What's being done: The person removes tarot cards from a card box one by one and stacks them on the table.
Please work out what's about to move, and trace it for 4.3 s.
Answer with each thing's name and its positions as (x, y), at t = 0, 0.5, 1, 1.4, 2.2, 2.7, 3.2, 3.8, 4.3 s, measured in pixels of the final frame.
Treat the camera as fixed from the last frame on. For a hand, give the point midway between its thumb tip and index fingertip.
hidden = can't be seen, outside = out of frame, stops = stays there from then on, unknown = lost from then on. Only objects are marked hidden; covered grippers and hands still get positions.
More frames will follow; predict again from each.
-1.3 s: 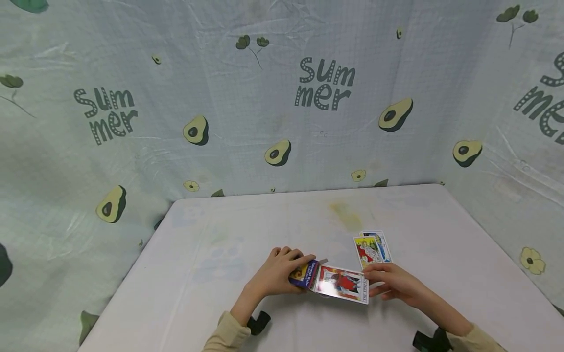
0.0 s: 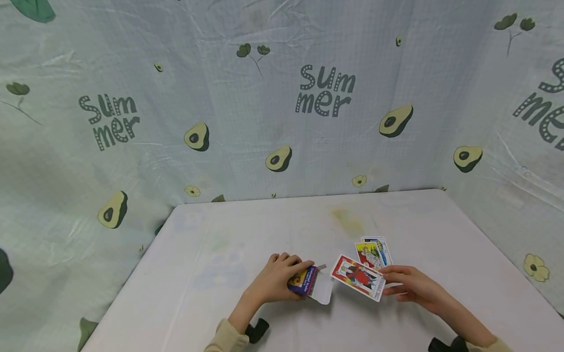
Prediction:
Emperor tarot card with orange background: (359, 278) (365, 264) (372, 258) (375, 254) (377, 256) (373, 257) (366, 256) stops
right hand: (373, 273) (381, 270) (383, 270) (385, 265) (387, 266) (389, 270) (384, 269) (367, 270) (354, 273)

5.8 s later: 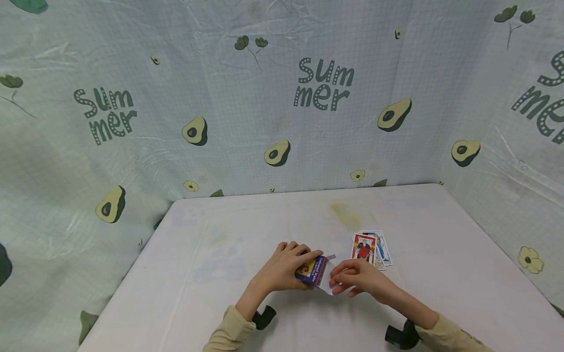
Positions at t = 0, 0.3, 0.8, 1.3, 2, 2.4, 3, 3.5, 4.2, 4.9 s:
Hierophant tarot card with red-robed figure on gray: hidden hidden hidden hidden (327, 283) (328, 281) (329, 281) (333, 281) (338, 282) (352, 277)
right hand: (329, 276) (327, 276) (325, 274) (323, 275) (324, 276) (326, 278) (334, 276) (342, 275) (353, 274) (368, 270)

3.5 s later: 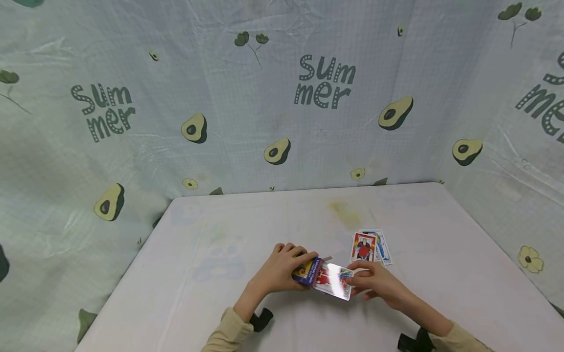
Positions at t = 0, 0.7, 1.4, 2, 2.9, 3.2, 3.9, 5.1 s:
Hierophant tarot card with red-robed figure on gray: (333, 281) (339, 282) (352, 277) (361, 266) (372, 249) stops
right hand: (342, 274) (354, 274) (369, 269) (380, 262) (386, 256) (385, 255) (384, 255) (387, 260)

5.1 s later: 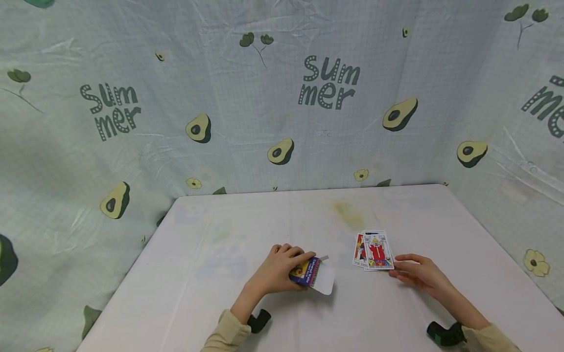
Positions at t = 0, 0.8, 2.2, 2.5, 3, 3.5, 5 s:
right hand: (390, 262) (389, 260) (344, 271) (337, 274) (328, 278) (323, 275) (319, 274)

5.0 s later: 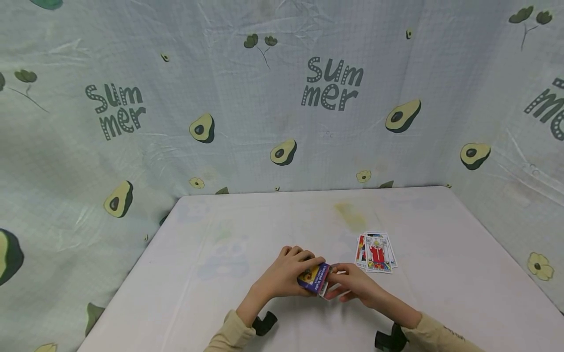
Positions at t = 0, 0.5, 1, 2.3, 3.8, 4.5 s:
purple tarot card box: (313, 277) (312, 277) (310, 277) (307, 276) (301, 276) (300, 275)
Lovers tarot card with purple angel and yellow sun: (324, 286) (327, 285) (329, 284) (334, 286) (351, 282) (362, 270)
left hand: (317, 278) (315, 278) (313, 277) (311, 277) (304, 277) (303, 275)
right hand: (321, 275) (322, 276) (325, 277) (343, 276) (367, 274) (378, 266)

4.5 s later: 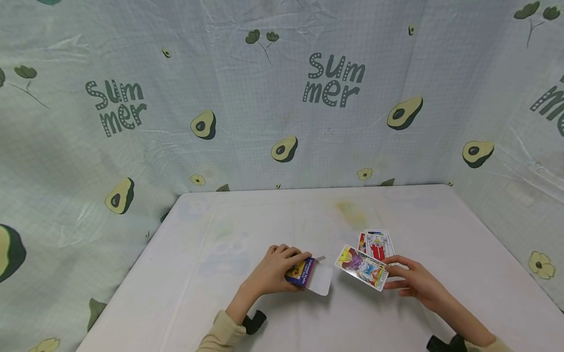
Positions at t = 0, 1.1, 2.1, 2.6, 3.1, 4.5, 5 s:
Lovers tarot card with purple angel and yellow sun: (362, 268) (376, 251) (376, 248) (376, 249) (377, 250) (372, 252) (372, 252)
right hand: (379, 264) (389, 260) (387, 257) (384, 259) (386, 262) (382, 254) (373, 248)

